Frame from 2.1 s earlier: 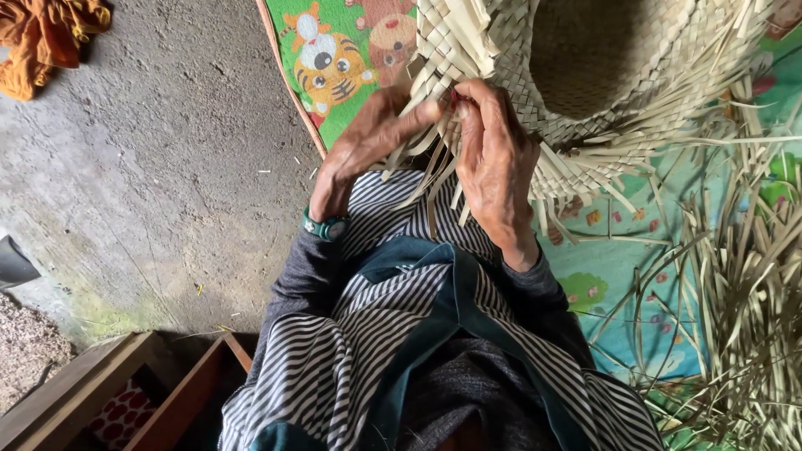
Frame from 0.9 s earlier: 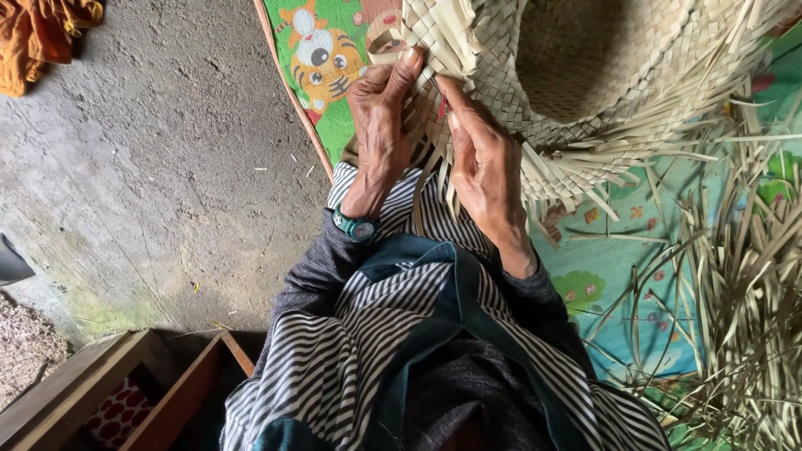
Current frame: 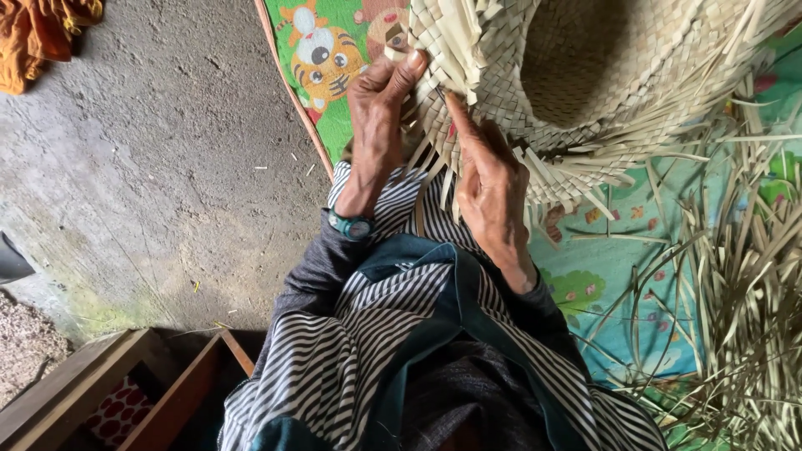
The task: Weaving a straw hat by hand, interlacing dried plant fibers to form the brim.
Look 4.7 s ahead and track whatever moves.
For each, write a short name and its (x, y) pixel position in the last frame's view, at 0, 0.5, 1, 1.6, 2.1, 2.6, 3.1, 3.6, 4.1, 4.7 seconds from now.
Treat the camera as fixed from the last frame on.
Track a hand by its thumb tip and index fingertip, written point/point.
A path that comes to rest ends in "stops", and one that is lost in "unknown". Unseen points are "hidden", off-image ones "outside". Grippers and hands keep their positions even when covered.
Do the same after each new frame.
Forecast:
partly woven straw hat: (580, 73) (577, 69) (579, 72) (568, 74) (566, 75) (562, 78) (567, 74) (579, 66) (576, 66) (596, 61)
small red-handled metal weaving tool: (449, 115) (448, 112) (448, 112) (459, 129) (465, 140) (469, 148) (480, 158) hidden hidden (496, 177)
left hand: (413, 64)/(411, 97) (424, 75)/(426, 75) (424, 70)/(424, 73) (411, 64)/(408, 81) (408, 60)/(409, 70) (401, 60)/(398, 49) (406, 58)/(400, 73) (307, 12)/(377, 17) (432, 80)/(390, 96) (437, 85)/(418, 122)
right hand: (469, 143)/(453, 98) (458, 127)/(448, 81) (463, 142)/(449, 91) (472, 165)/(466, 123) (486, 183)/(471, 136) (489, 191)/(474, 145) (497, 192)/(487, 152) (509, 187)/(499, 148) (498, 189)/(488, 152) (509, 185)/(512, 175)

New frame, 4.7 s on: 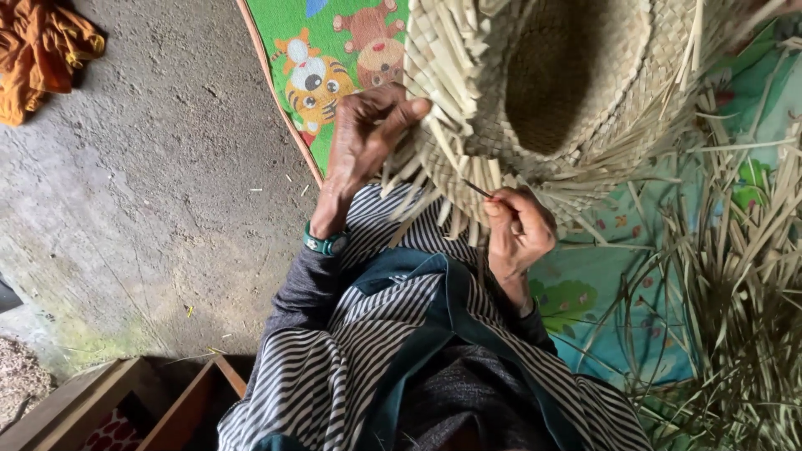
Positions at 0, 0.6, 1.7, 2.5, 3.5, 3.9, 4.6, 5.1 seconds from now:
partly woven straw hat: (564, 88) (574, 107) (543, 81) (558, 91) (568, 97) stops
small red-handled metal weaving tool: (482, 193) (477, 141) (532, 116) (456, 118) (463, 132) (467, 135) (458, 129) (473, 146)
left hand: (424, 109)/(408, 142) (427, 120)/(429, 79) (401, 106)/(406, 105) (416, 110)/(423, 97) (441, 118)/(403, 125) (428, 122)/(390, 137) (428, 123)/(413, 136) (431, 130)/(452, 125)
right hand: (494, 200)/(497, 191) (478, 163)/(505, 130) (524, 122)/(558, 85) (472, 148)/(458, 119) (484, 151)/(469, 134) (485, 152)/(471, 135) (490, 146)/(468, 128) (479, 139)/(466, 130)

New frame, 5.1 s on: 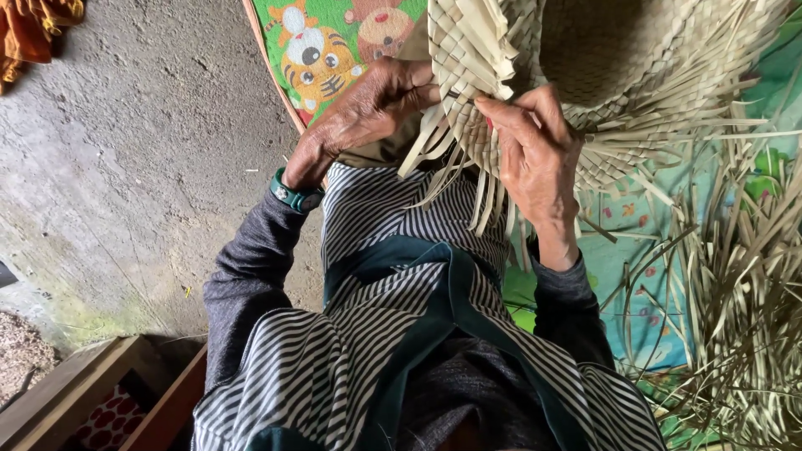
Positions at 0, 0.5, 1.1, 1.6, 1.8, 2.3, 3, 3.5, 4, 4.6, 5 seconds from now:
partly woven straw hat: (594, 60) (597, 61) (591, 62) (595, 61) (594, 61) (594, 63) (583, 61) (564, 64) (559, 64) (553, 64) (564, 63)
small red-handled metal weaving tool: (486, 119) (476, 112) (472, 115) (478, 110) (478, 110) (474, 106) (463, 82) (437, 86) (436, 100) (446, 130) (458, 104)
left hand: (441, 101)/(465, 95) (445, 100)/(439, 112) (436, 114)/(440, 106) (436, 95)/(433, 82) (435, 95)/(435, 81) (453, 83)/(435, 78) (419, 56)/(428, 98) (415, 56)/(426, 61) (409, 48)/(416, 57) (397, 42)/(398, 35) (414, 41)/(402, 68)
right hand: (493, 111)/(480, 101) (480, 111)/(486, 105) (480, 113)/(486, 111) (486, 107)/(491, 104) (485, 107)/(490, 104) (480, 107)/(486, 98) (471, 90)/(471, 76) (444, 100)/(443, 83) (440, 118)/(433, 72) (456, 159)/(441, 109) (476, 135)/(471, 110)

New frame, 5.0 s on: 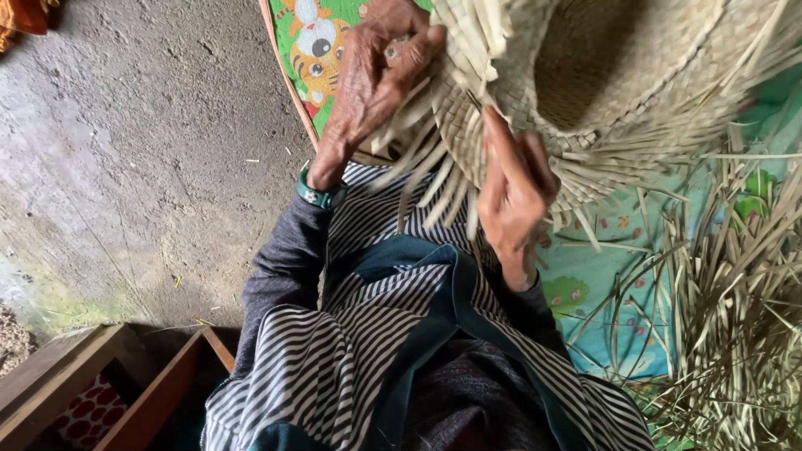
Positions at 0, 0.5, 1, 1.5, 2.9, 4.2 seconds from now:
small red-handled metal weaving tool: (477, 105) (483, 119) (474, 93) (477, 98) (481, 107) (484, 122)
left hand: (443, 39)/(425, 65) (437, 41)/(441, 51) (452, 76)/(436, 89) (453, 91)/(427, 92) (444, 91)/(448, 95) (432, 104)/(455, 81)
right hand: (492, 138)/(492, 112) (493, 130)/(482, 91) (500, 134)/(487, 97) (502, 134)/(485, 102) (510, 131)/(489, 105) (490, 127)/(492, 117)

